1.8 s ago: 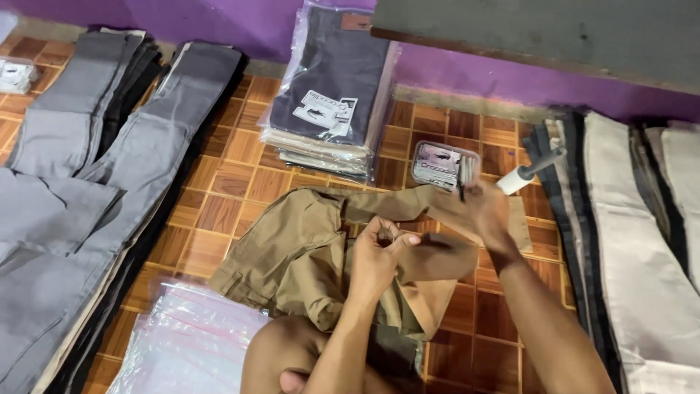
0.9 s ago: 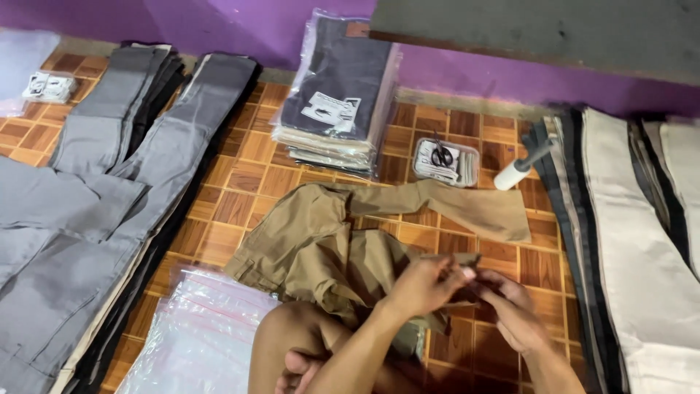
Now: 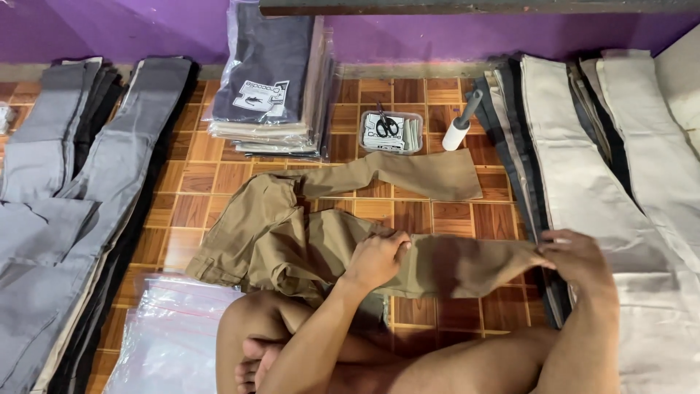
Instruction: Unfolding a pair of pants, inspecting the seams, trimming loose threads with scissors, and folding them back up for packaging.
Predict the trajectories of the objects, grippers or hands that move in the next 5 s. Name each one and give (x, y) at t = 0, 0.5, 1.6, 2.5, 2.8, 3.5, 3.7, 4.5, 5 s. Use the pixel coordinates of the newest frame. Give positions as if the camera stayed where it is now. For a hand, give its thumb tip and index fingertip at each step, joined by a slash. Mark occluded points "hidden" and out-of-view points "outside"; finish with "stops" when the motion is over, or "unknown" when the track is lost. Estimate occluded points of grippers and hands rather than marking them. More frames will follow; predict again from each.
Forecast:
khaki pants: (323, 235) (326, 234) (309, 235) (314, 230) (309, 230) (299, 235) (300, 234) (308, 237) (308, 235)
left hand: (400, 249)/(404, 246) (446, 228)/(423, 235) (415, 232)/(412, 248) (406, 214)/(399, 185) (390, 210)/(391, 207) (376, 251)/(393, 251) (380, 220)/(401, 208) (418, 234)/(406, 191) (376, 238)/(405, 231)
right hand: (542, 251)/(543, 239) (440, 241)/(438, 225) (449, 215)/(442, 232) (453, 221)/(451, 216) (435, 239)/(420, 236) (434, 278)/(445, 288) (460, 249)/(438, 242) (444, 233)/(434, 217) (447, 274)/(463, 242)

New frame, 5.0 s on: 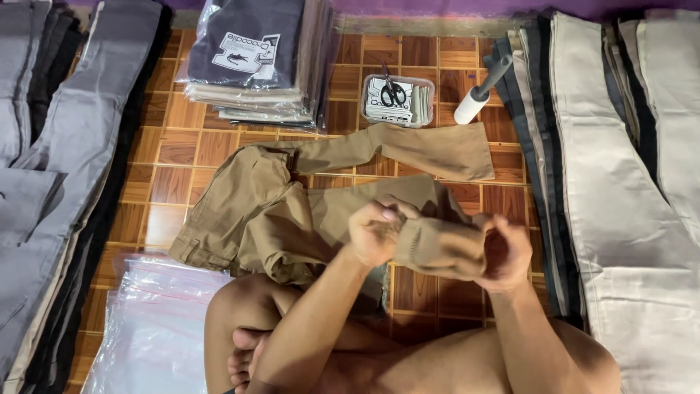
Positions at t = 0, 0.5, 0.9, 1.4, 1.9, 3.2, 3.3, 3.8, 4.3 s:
khaki pants: (315, 214) (313, 215) (313, 214) (313, 215) (315, 215) (347, 248) (346, 246) (338, 248) (325, 220)
left hand: (389, 218)/(420, 211) (390, 228)/(422, 240) (413, 213)/(432, 163) (404, 208)/(404, 188) (410, 202)/(403, 169) (354, 188)/(351, 177) (355, 195)/(351, 173) (311, 185)/(298, 173) (384, 200)/(390, 196)
right hand: (467, 259)/(488, 226) (467, 248)/(469, 258) (494, 226)/(466, 193) (479, 207)/(465, 192) (466, 223)/(464, 198) (498, 230)/(507, 232) (498, 216)/(501, 208) (499, 191)/(497, 184) (492, 189)/(491, 173)

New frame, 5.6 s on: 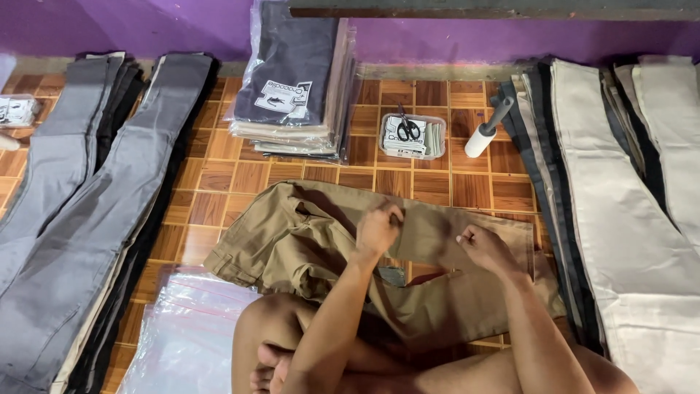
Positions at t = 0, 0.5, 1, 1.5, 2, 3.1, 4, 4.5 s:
khaki pants: (339, 252) (343, 244) (340, 247) (335, 246) (338, 245) (316, 251) (335, 241) (337, 245)
left hand: (395, 215)/(400, 215) (419, 239)/(404, 201) (391, 233)/(376, 203) (386, 215)/(385, 202) (402, 270)/(392, 267) (417, 216)/(405, 225) (404, 196)/(408, 199) (403, 209)/(406, 218)
right hand: (463, 241)/(465, 244) (468, 235)/(467, 236) (480, 231)/(482, 230) (479, 230)/(481, 231) (503, 235)/(522, 219) (447, 239)/(441, 222) (465, 206)/(464, 202) (448, 223)/(439, 212)

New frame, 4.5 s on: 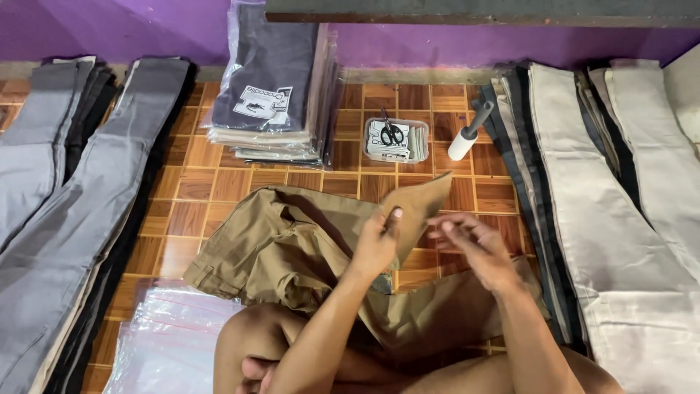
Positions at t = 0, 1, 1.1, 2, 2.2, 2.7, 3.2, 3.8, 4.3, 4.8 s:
left hand: (400, 215)/(403, 223) (450, 257)/(449, 226) (450, 252)/(442, 234) (436, 245)/(423, 245) (425, 249)/(417, 256) (407, 222)/(414, 219) (419, 266)/(421, 273) (420, 247)/(424, 256) (422, 241)/(431, 240) (421, 242)/(426, 238)
right hand: (445, 228)/(435, 217) (461, 215)/(459, 218) (455, 217)/(455, 218) (437, 234)/(432, 224) (439, 226)/(439, 226) (433, 216)/(429, 238) (459, 242)/(449, 264) (441, 237)/(439, 234) (437, 249)/(435, 236) (438, 248)/(441, 241)

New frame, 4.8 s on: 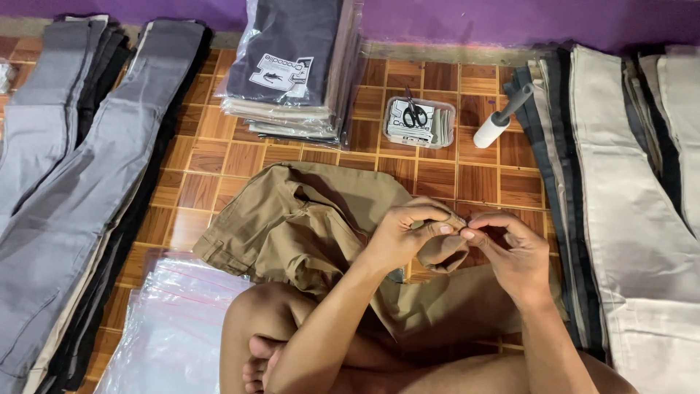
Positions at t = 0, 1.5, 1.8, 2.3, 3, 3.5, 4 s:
khaki pants: (341, 235) (295, 200) (284, 193) (301, 210) (320, 225) stops
small black-handled scissors: (412, 113) (412, 113) (420, 108) (454, 184) (458, 253) (484, 238) (470, 245)
left hand: (448, 225)/(454, 221) (377, 204)/(392, 204) (369, 202)/(373, 196) (388, 217)/(391, 210) (414, 230)/(416, 235) (419, 233)/(422, 235) (428, 242)/(433, 247)
right hand: (465, 232)/(469, 226) (429, 120)/(430, 121) (423, 113)/(429, 116) (454, 206)/(447, 189) (465, 282)/(478, 250) (493, 262)/(500, 230) (483, 265)/(481, 236)

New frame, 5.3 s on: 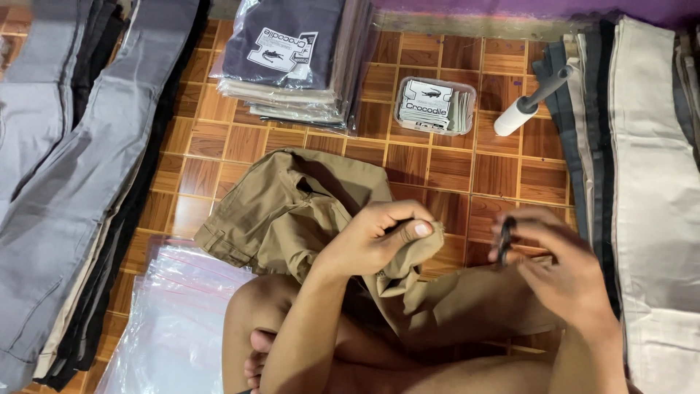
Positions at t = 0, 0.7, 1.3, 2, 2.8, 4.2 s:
khaki pants: (328, 228) (291, 205) (284, 207) (307, 233) (334, 234) (341, 237)
small black-handled scissors: (504, 240) (446, 107) (441, 98) stops
left hand: (425, 231)/(431, 234) (361, 184)/(372, 200) (362, 178)/(373, 196) (411, 198)/(420, 195) (408, 194)/(417, 161) (435, 236)/(456, 230)
right hand: (504, 254)/(505, 234) (448, 120)/(449, 115) (414, 166)/(402, 175) (459, 227)/(455, 194) (482, 226)/(452, 210) (480, 289)/(480, 273)

